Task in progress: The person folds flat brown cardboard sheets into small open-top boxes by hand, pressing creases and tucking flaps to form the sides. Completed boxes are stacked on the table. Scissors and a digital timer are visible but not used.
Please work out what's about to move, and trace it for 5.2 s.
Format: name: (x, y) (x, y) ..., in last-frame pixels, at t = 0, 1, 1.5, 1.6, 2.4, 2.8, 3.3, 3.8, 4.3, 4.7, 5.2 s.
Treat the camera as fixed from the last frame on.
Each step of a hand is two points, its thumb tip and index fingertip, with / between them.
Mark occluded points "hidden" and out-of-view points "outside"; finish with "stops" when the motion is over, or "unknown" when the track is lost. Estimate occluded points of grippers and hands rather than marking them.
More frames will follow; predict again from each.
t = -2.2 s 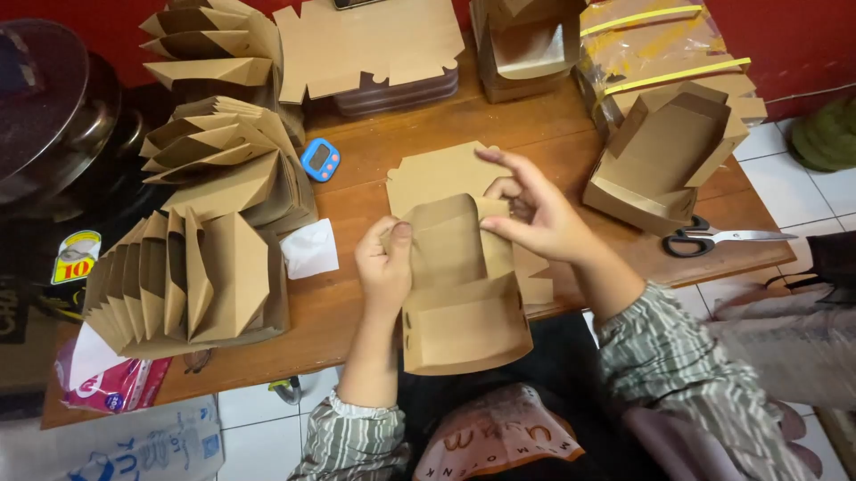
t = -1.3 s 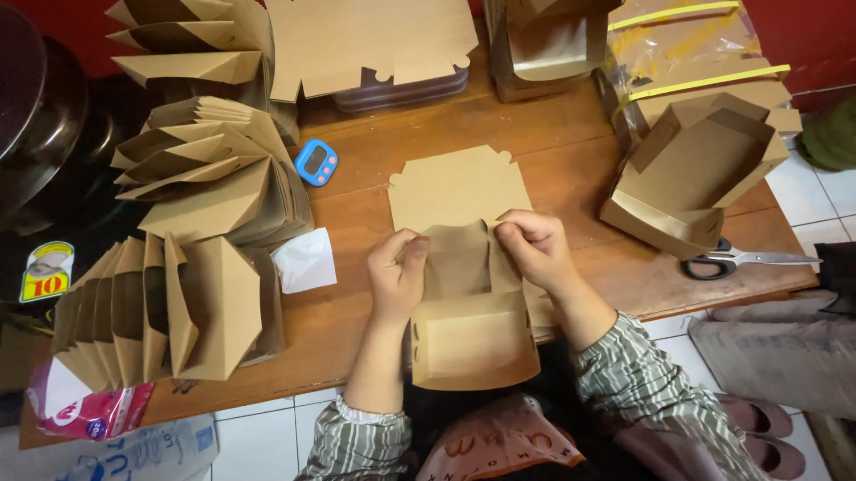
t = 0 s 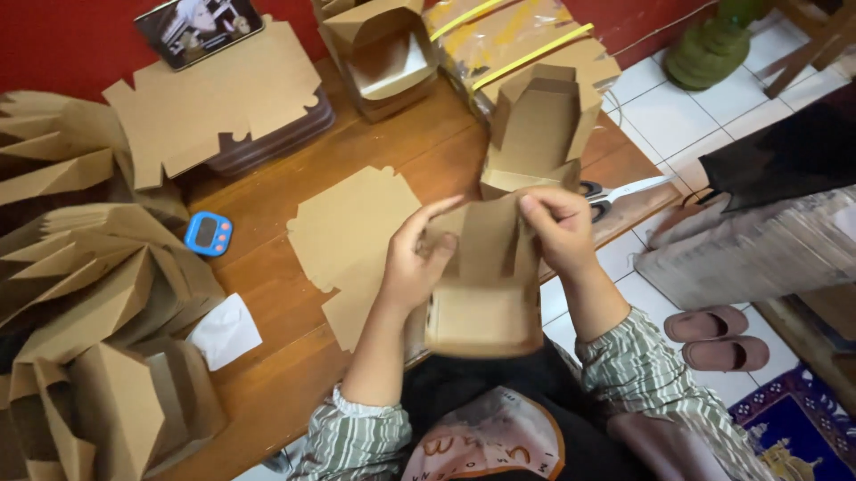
folded brown cardboard box: (484, 278) (538, 112) (532, 133) (538, 137) (536, 136) (537, 135) (538, 138) stops
left hand: (459, 231)/(462, 195) (489, 124)/(484, 112) (484, 138)/(482, 132) (490, 139)/(488, 133) (496, 143)/(489, 136) (483, 158)/(488, 134) (490, 156)/(496, 137) (480, 180)/(480, 137) (506, 172)/(488, 136) (452, 180)/(438, 138) (354, 308)/(358, 281)
right hand: (521, 196)/(515, 203) (584, 170)/(602, 128) (570, 179)/(575, 156) (577, 175)/(578, 156) (566, 178)/(581, 149) (572, 178)/(589, 142) (560, 189)/(587, 140) (561, 194)/(581, 151) (544, 190)/(580, 157) (500, 242)/(489, 220) (407, 358)/(372, 310)

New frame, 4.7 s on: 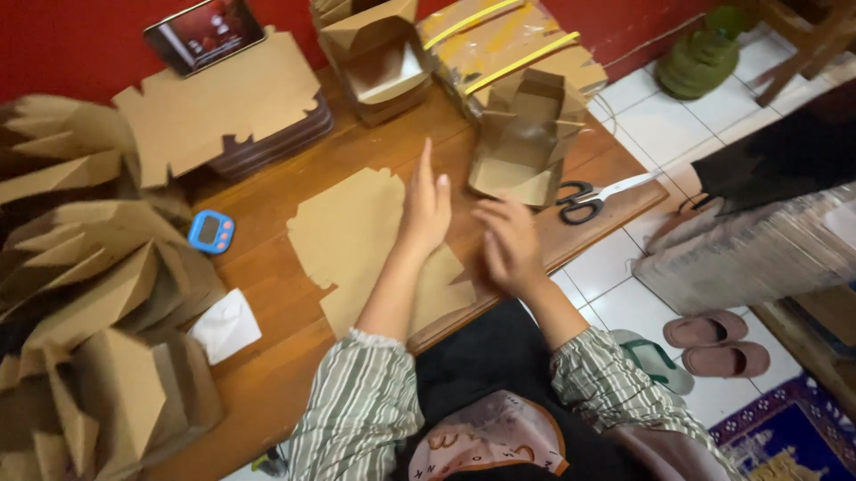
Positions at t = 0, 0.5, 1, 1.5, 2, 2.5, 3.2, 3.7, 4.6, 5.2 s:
flat die-cut cardboard sheet: (370, 251) (370, 251) (370, 251) (370, 251) (370, 251) (370, 251) (370, 251) (370, 259) (341, 217) (370, 258)
left hand: (442, 177)/(428, 137) (348, 302)/(352, 275) (344, 310)/(349, 289) (351, 320)/(354, 297) (371, 340)/(361, 307) (370, 337)/(362, 309) (364, 335)/(358, 309) (382, 361)/(370, 323) (290, 290)/(209, 284) (307, 281)/(307, 284)
right hand: (488, 235)/(477, 214) (399, 350)/(365, 303) (397, 346)/(370, 311) (392, 339)/(380, 314) (399, 342)/(372, 319) (398, 342)/(375, 322) (393, 346)/(367, 324) (395, 334)/(372, 324) (409, 232)/(374, 224) (417, 203)/(417, 188)

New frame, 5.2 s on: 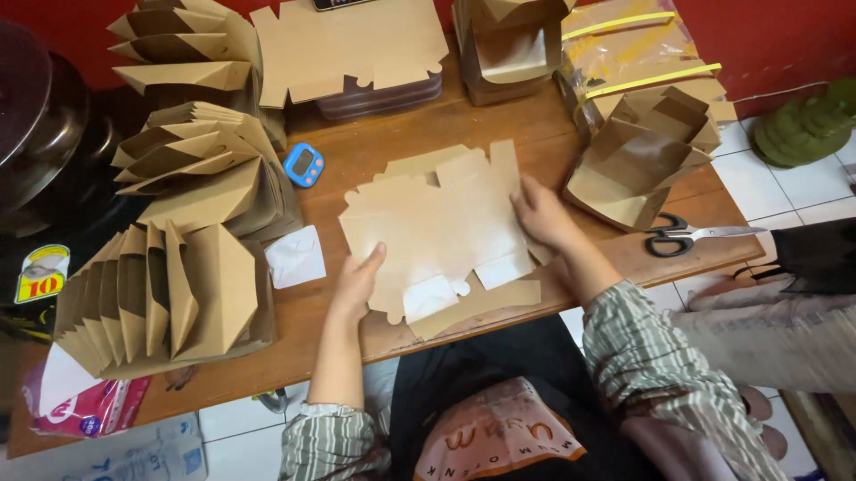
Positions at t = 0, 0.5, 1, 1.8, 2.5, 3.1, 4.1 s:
flat die-cut cardboard sheet: (439, 234) (427, 243) (431, 236) (418, 242) (444, 230) (441, 242) (463, 238)
left hand: (385, 239)/(378, 241) (391, 244)/(385, 257) (377, 240)/(377, 247) (393, 225)/(399, 245) (398, 230)/(394, 228) (389, 239)/(383, 229) (446, 210)/(424, 192)
right hand: (512, 193)/(513, 179) (491, 224)/(488, 180) (521, 184)/(506, 168) (416, 229)/(426, 200) (523, 181)/(497, 181) (442, 270)/(424, 243) (449, 285)/(449, 256)

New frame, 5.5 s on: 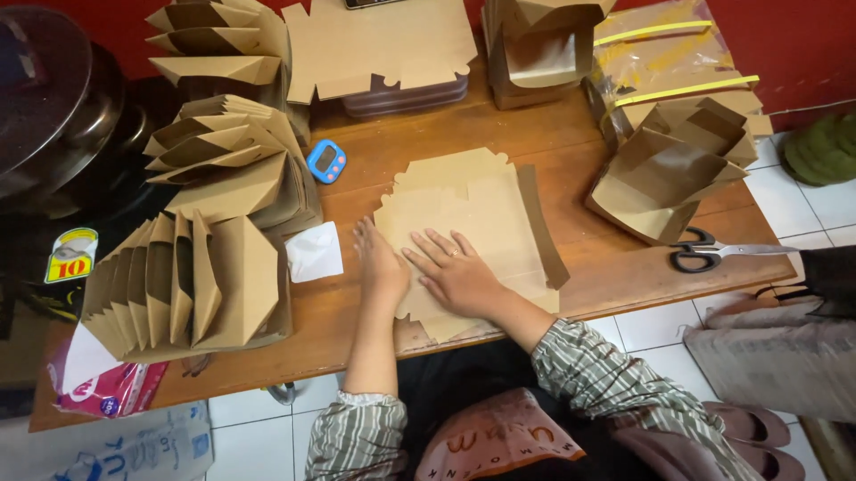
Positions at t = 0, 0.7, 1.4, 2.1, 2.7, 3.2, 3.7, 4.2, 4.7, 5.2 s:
flat die-cut cardboard sheet: (465, 250) (477, 246) (479, 247) (478, 252) (489, 247) (491, 244) (486, 248) (485, 246) (485, 250) (481, 239)
left hand: (393, 258)/(366, 220) (445, 225)/(418, 199) (423, 259)/(400, 214) (407, 253)/(401, 233) (412, 315)/(415, 284) (420, 305)/(418, 294) (418, 301)/(409, 278) (412, 278)/(409, 276) (436, 319)/(442, 279) (451, 297)/(444, 263)
right hand: (422, 281)/(404, 254) (424, 286)/(415, 260) (455, 250)/(444, 227) (419, 322)/(409, 285) (427, 300)/(427, 291) (430, 297)/(423, 292) (428, 295)/(427, 265) (432, 329)/(427, 265) (458, 292)/(458, 290) (456, 290)/(456, 258)

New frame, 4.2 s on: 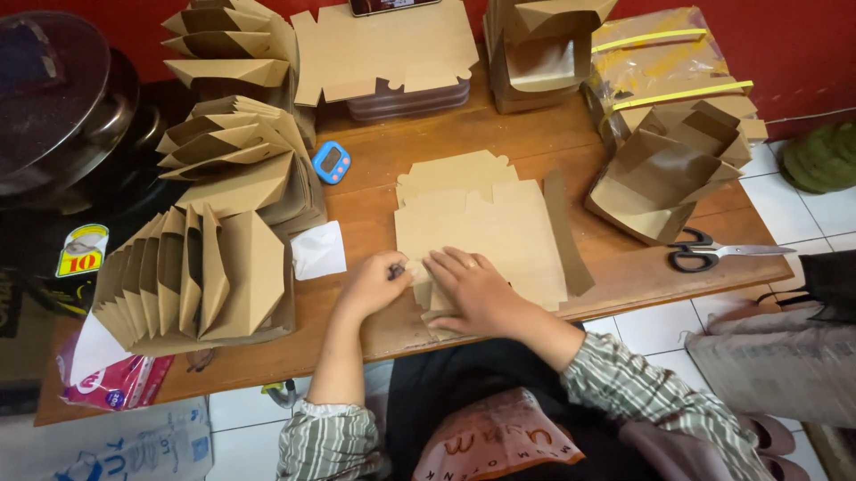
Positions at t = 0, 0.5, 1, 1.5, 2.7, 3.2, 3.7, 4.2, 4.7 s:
flat die-cut cardboard sheet: (484, 246) (484, 250) (480, 239) (476, 236) (463, 234) (448, 237) stops
left hand: (413, 276)/(410, 275) (436, 317)/(442, 278) (450, 295)/(444, 262) (447, 284)/(444, 260) (468, 288)/(466, 274) (444, 292)/(452, 266) (483, 285)/(488, 263) (489, 287)/(485, 265) (480, 284)/(476, 269)
right hand: (431, 326)/(427, 264) (458, 291)/(457, 289) (456, 289)/(455, 258) (467, 306)/(470, 236) (480, 289)/(480, 250) (504, 286)/(511, 285) (504, 287)/(503, 276) (514, 288)/(524, 255) (534, 285)/(531, 278)

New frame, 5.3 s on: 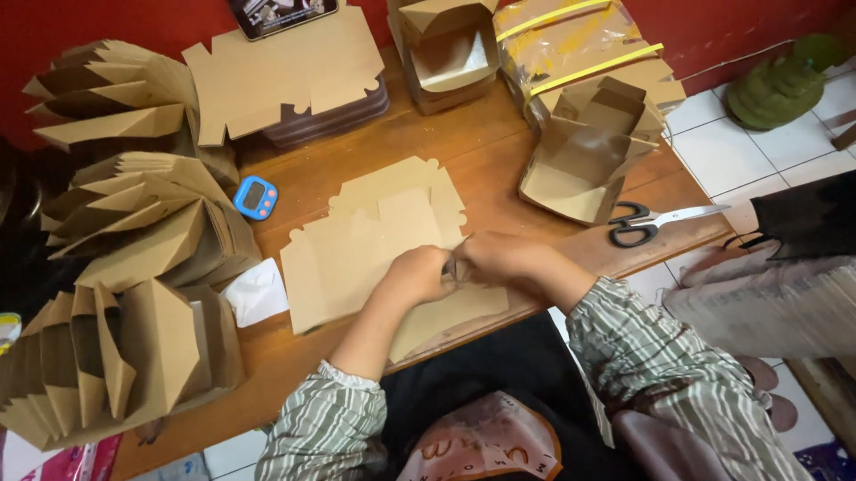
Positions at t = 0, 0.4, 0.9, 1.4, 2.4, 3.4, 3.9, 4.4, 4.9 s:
flat die-cut cardboard sheet: (379, 257) (375, 253) (376, 256) (376, 258) (395, 275) (395, 274) (388, 276) (395, 277) (396, 271)
left hand: (456, 289)/(446, 275) (461, 291)/(448, 272) (447, 292)/(444, 275) (431, 275)/(428, 259) (431, 263)/(425, 228) (431, 270)/(421, 224) (408, 238)/(390, 181) (408, 239)/(416, 215) (411, 235)/(413, 234)
right hand: (472, 283)/(462, 271) (465, 283)/(464, 269) (470, 282)/(467, 258) (466, 276)/(460, 244) (450, 233)/(437, 209) (458, 256)/(456, 244) (447, 223)/(449, 220) (428, 231)/(429, 224) (432, 234)/(432, 228)

